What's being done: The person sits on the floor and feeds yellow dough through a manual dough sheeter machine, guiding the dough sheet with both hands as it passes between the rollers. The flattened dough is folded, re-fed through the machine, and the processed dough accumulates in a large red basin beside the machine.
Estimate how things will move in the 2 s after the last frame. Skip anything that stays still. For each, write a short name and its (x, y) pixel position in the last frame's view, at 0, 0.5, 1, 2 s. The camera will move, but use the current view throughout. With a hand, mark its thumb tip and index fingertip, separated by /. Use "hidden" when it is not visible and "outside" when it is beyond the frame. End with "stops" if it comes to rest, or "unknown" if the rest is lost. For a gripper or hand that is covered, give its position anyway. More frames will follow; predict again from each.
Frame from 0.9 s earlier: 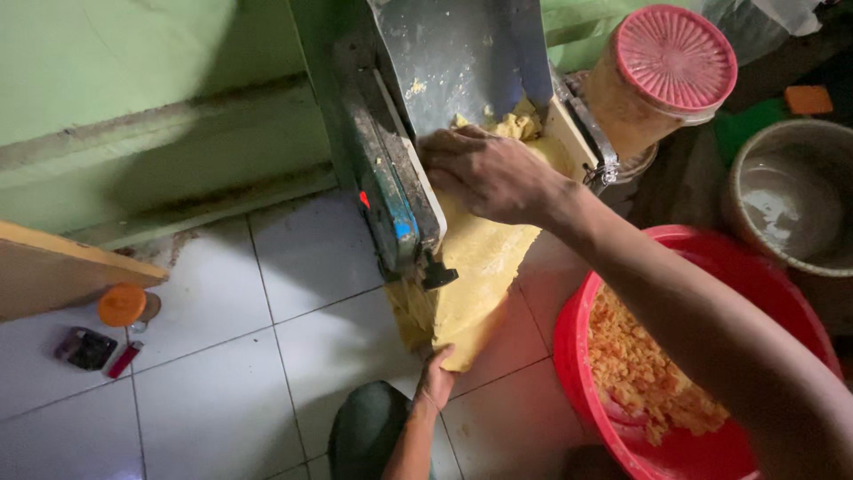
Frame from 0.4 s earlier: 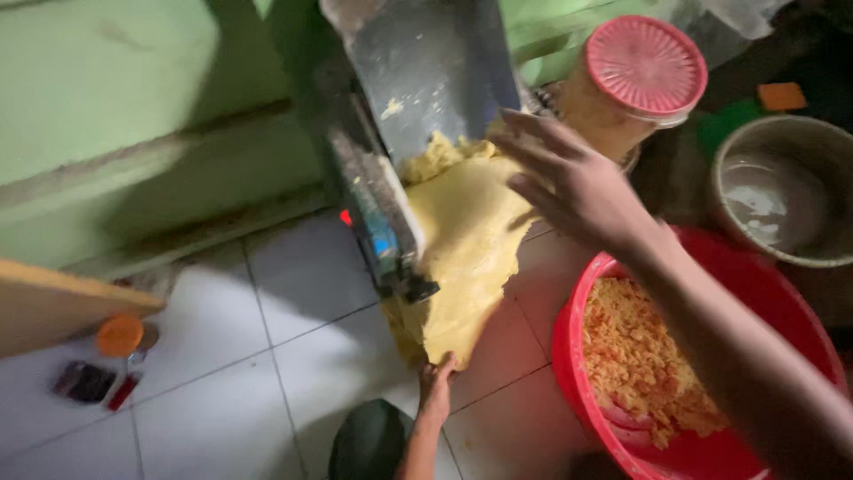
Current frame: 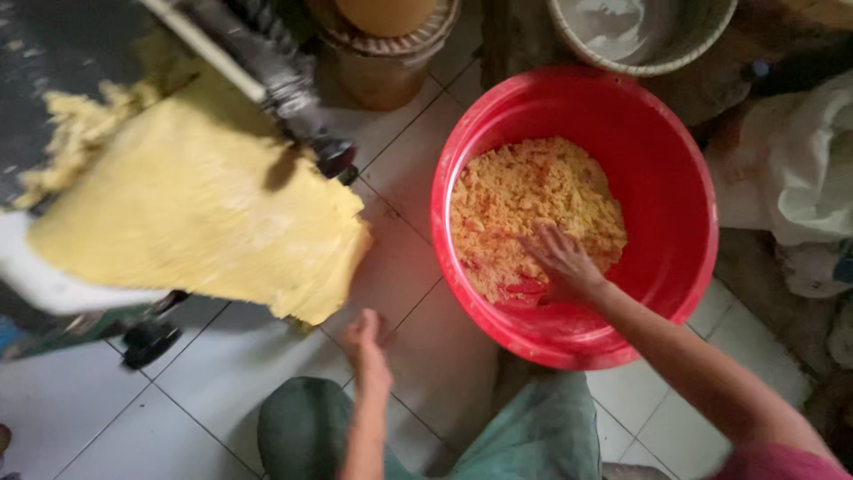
yellow dough sheet: (207, 207) (207, 207) (219, 212) (164, 261)
handful of crumbly yellow dough: hidden hidden (561, 211) (103, 13)
left hand: (368, 308)/(371, 311) (482, 319)/(432, 293) (309, 272)/(263, 286) (320, 267)/(331, 253)
right hand: (534, 304)/(520, 230) (488, 280)/(474, 253) (543, 212)/(526, 196) (179, 79)/(118, 44)

